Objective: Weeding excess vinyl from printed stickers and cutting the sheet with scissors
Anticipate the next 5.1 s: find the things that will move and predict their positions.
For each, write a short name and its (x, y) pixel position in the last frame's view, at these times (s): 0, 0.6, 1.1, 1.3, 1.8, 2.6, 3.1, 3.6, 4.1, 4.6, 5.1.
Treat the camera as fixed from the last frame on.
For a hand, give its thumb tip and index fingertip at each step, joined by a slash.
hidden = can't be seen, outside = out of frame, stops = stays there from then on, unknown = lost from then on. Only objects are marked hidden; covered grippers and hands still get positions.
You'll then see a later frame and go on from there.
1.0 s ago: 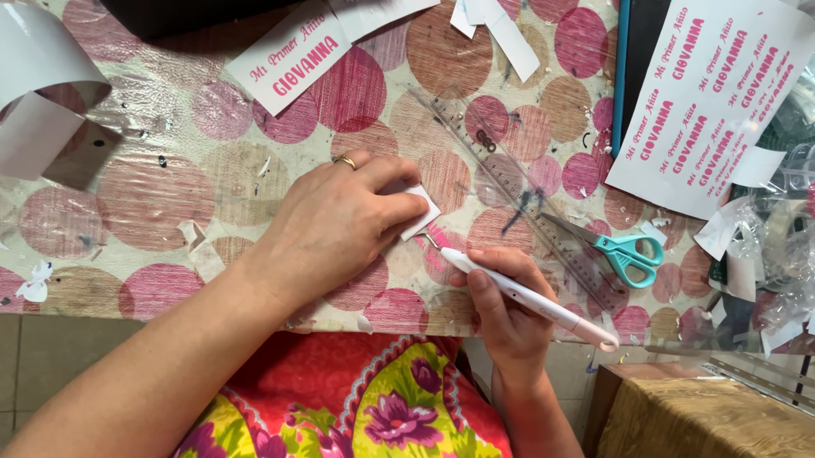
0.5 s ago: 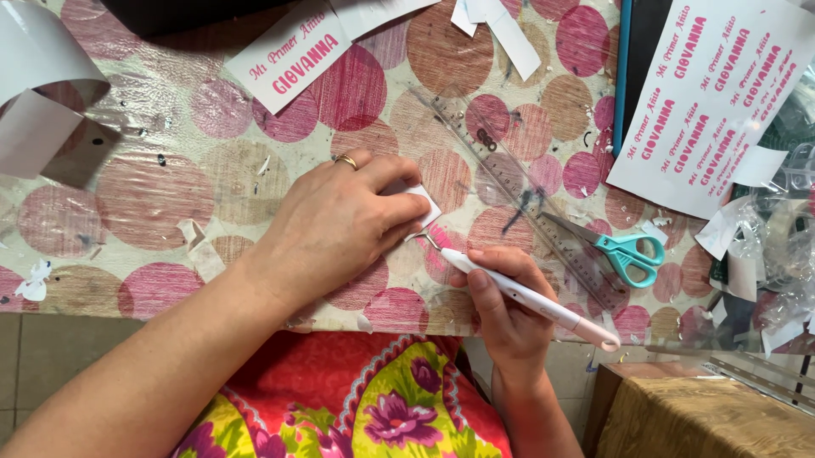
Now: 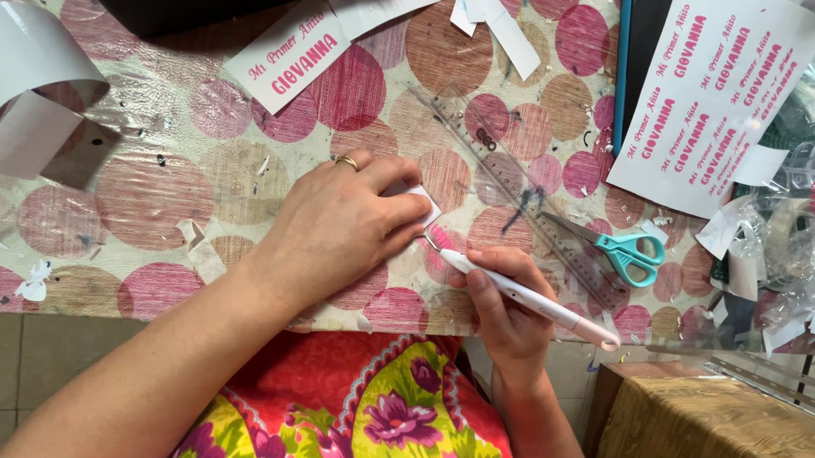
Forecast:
white weeding hook tool: (522, 294) (522, 295) (521, 294) (521, 294) (525, 292) (515, 306) (480, 293) stops
white sticker backing paper: (424, 207) (424, 208) (423, 209) (423, 209) (421, 209) (416, 210) (412, 208) (411, 205) (408, 202) (406, 197) (403, 194)
left hand: (426, 225)/(415, 214) (426, 222)/(414, 215) (425, 220)/(419, 212) (426, 218)/(420, 211) (424, 216)/(419, 208) (419, 215)/(418, 207) (415, 211)/(415, 203) (405, 210)/(410, 202) (409, 205)/(408, 198) (404, 199)/(404, 189) (402, 196)/(401, 184)
right hand: (476, 274)/(475, 259) (477, 273)/(475, 260) (475, 273)/(473, 259) (475, 274)/(473, 260) (481, 273)/(480, 259) (490, 279)/(502, 260) (446, 267)/(467, 258) stops

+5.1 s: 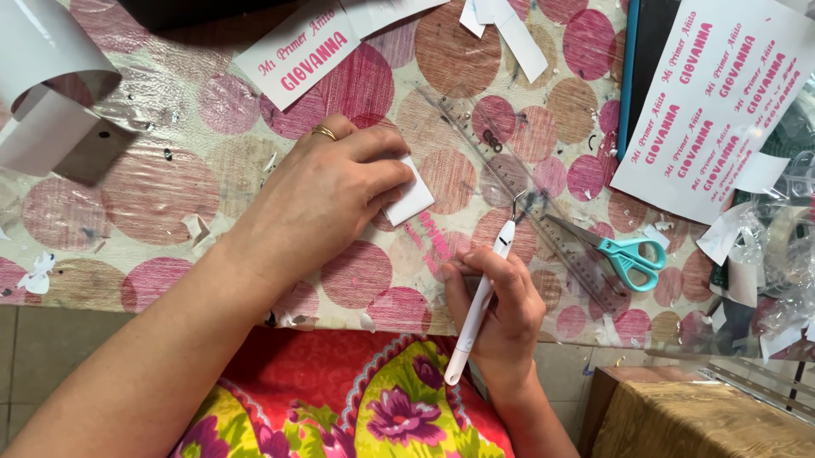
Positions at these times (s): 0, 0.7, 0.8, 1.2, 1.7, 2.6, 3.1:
white sticker backing paper: (409, 193) (404, 188) (404, 187) (403, 185) (400, 181) (392, 169) (355, 124)
left hand: (408, 196)/(408, 183) (400, 187)/(404, 174) (399, 185)/(403, 174) (396, 184)/(401, 172) (395, 176)/(399, 168) (377, 157)/(392, 148) (324, 124)/(344, 101)

